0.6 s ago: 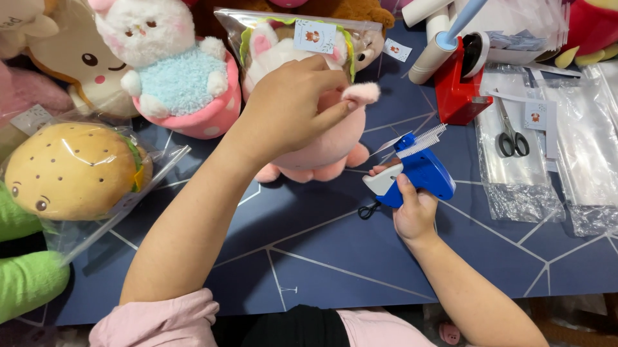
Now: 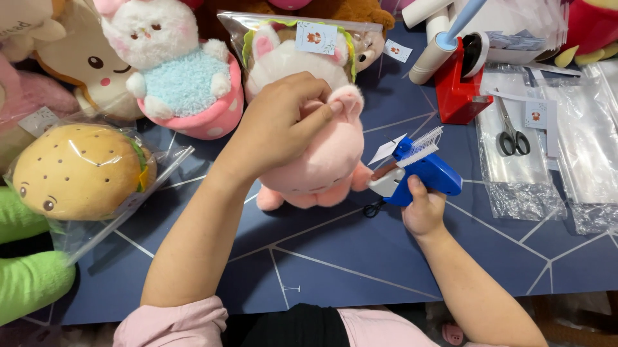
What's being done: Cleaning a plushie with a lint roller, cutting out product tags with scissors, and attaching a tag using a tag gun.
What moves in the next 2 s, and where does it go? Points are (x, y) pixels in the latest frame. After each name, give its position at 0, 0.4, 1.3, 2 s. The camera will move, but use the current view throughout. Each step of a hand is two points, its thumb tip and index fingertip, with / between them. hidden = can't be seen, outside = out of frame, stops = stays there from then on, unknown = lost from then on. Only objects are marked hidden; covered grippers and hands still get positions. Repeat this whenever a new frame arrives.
left hand: (337, 103)/(326, 117) (330, 111)/(328, 117) (328, 111)/(335, 116) (338, 115)/(341, 109)
right hand: (413, 176)/(395, 161) (400, 155)/(396, 134) (387, 139)/(397, 122) (386, 142)/(391, 124)

